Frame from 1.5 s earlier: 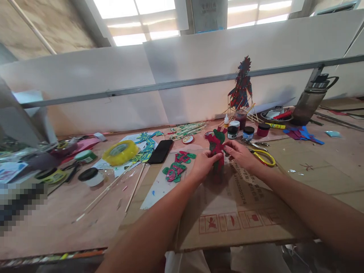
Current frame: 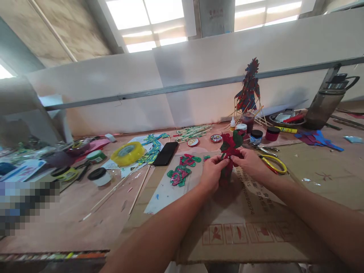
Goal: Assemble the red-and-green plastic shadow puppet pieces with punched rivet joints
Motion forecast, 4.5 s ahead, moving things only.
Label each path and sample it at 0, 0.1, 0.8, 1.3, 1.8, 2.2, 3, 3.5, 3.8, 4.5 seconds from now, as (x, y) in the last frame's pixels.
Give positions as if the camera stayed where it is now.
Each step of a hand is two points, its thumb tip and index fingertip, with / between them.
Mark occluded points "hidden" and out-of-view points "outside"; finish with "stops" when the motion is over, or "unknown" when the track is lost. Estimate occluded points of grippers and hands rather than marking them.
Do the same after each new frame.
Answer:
red-and-green jointed puppet body: (229, 153) (228, 154) (230, 163) (222, 157) (225, 162) (229, 168) (234, 174) (232, 172) stops
left hand: (233, 159)/(228, 162) (232, 160)/(228, 162) (232, 165)/(229, 161) (225, 157)/(220, 155) (229, 159)/(224, 158) (223, 160)/(219, 162) (232, 166)/(234, 166) (225, 163)/(224, 163) (218, 159)/(212, 166) (225, 165)/(218, 174)
right hand: (230, 159)/(228, 158) (228, 159)/(226, 159) (230, 165)/(228, 165) (224, 161)/(225, 160) (227, 164)/(227, 158) (231, 166)/(233, 165) (233, 155)/(230, 158) (231, 157)/(228, 158) (233, 155)/(228, 156) (230, 164)/(227, 167)

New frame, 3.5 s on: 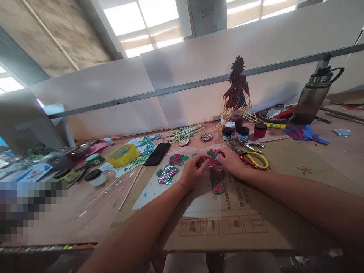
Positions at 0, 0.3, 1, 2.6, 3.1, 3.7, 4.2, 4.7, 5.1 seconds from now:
left hand: (208, 161)/(208, 162) (202, 158)/(195, 165) (208, 163)/(201, 173) (235, 214)/(234, 217) (233, 212)/(233, 217) (231, 215)/(231, 218) (232, 214)/(231, 218) (232, 213)/(235, 218) (232, 211)/(239, 217)
right hand: (218, 155)/(215, 157) (218, 154)/(215, 155) (215, 162)/(213, 165) (218, 156)/(216, 157) (221, 147)/(233, 161) (224, 142)/(233, 159) (221, 143)/(229, 160) (220, 145)/(227, 161) (212, 152)/(219, 155)

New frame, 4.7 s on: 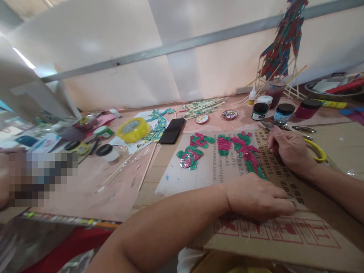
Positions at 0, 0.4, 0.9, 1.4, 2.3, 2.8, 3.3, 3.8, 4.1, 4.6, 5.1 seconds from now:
bell-shaped red-and-green puppet piece: (190, 158) (190, 158) (190, 157) (189, 147) (215, 171) stops
narrow red-and-green puppet limb piece: hidden hidden hidden hidden hidden (207, 138) (201, 134) (208, 133) (206, 132) (227, 128) (254, 140)
left hand: (278, 210)/(277, 214) (279, 209)/(284, 215) (292, 230)/(293, 227) (293, 229)/(293, 222) (293, 233)/(305, 246) (294, 232)/(311, 248) (292, 235)/(313, 252) (292, 235)/(314, 250) (293, 234)/(308, 248) (290, 229)/(302, 243) (288, 229)/(292, 235)
right hand: (272, 127)/(270, 148) (255, 135)/(259, 139) (202, 154)/(180, 145) (196, 151)/(183, 142) (218, 149)/(224, 148) (209, 143)/(209, 137) (201, 139)/(199, 135) (210, 143)/(207, 137) (211, 136)/(213, 138) (226, 132)/(228, 130) (251, 140)/(252, 139)

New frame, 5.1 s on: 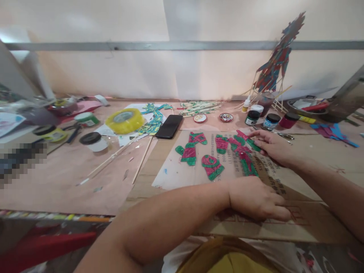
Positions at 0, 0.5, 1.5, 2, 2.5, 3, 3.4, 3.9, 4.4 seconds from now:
narrow red-and-green puppet limb piece: (249, 140) (261, 154) (261, 164) (267, 167) hidden hidden hidden hidden (264, 168)
narrow red-and-green puppet limb piece: (181, 150) (181, 150) (181, 150) (181, 150) (181, 150) (181, 150) (182, 151) (173, 138) (201, 143)
left hand: (274, 214)/(276, 220) (277, 210)/(271, 207) (272, 193)/(262, 191) (287, 197)/(271, 192) (309, 159)/(305, 171) (175, 155)/(180, 148) (180, 156)/(181, 151) (170, 146)/(166, 145) (205, 145)/(200, 145)
right hand: (247, 140)/(246, 140) (259, 152)/(259, 152) (265, 162)/(260, 164) (260, 153)/(259, 156) (245, 185)/(235, 180) (247, 185)/(234, 178) (247, 179)/(236, 176) (249, 175)/(239, 173) (269, 147)/(261, 148)

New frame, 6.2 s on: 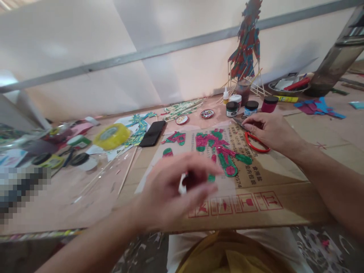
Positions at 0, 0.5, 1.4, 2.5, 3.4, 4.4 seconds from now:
narrow red-and-green puppet limb piece: (213, 167) (213, 167) (213, 167) (209, 166) (209, 162) (203, 158)
metal hole punch pliers: (261, 122) (261, 122) (261, 122) (257, 108) (234, 128) (229, 135)
left hand: (214, 184)/(218, 176) (186, 223)/(210, 210) unknown
right hand: (245, 125)/(241, 127) (244, 127)/(241, 129) (276, 105)/(271, 106) (255, 105)/(260, 120) (232, 130)/(235, 143) (229, 139)/(237, 148)

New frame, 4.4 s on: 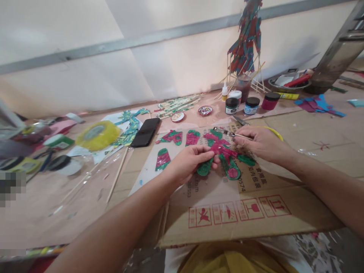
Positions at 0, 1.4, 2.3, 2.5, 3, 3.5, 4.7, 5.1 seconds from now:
narrow red-and-green puppet limb piece: (207, 163) (203, 148) (204, 149) (204, 150) (205, 151) (206, 153) (207, 155) (208, 155)
metal hole punch pliers: (232, 135) (230, 137) (229, 138) (229, 139) (230, 144) (230, 146) (229, 148) (230, 150)
left hand: (218, 154)/(213, 158) (205, 149)/(212, 144) (206, 150)/(214, 152) (207, 151)/(215, 154) (208, 151)/(216, 153) (207, 154)/(217, 153) (208, 157)/(216, 156) (208, 158)/(215, 162)
right hand: (232, 139)/(240, 148) (235, 141)/(237, 143) (235, 143)/(235, 145) (235, 143)/(235, 147) (234, 146)/(234, 142) (236, 145)/(232, 146) (236, 148)/(235, 147) (238, 146)/(237, 148)

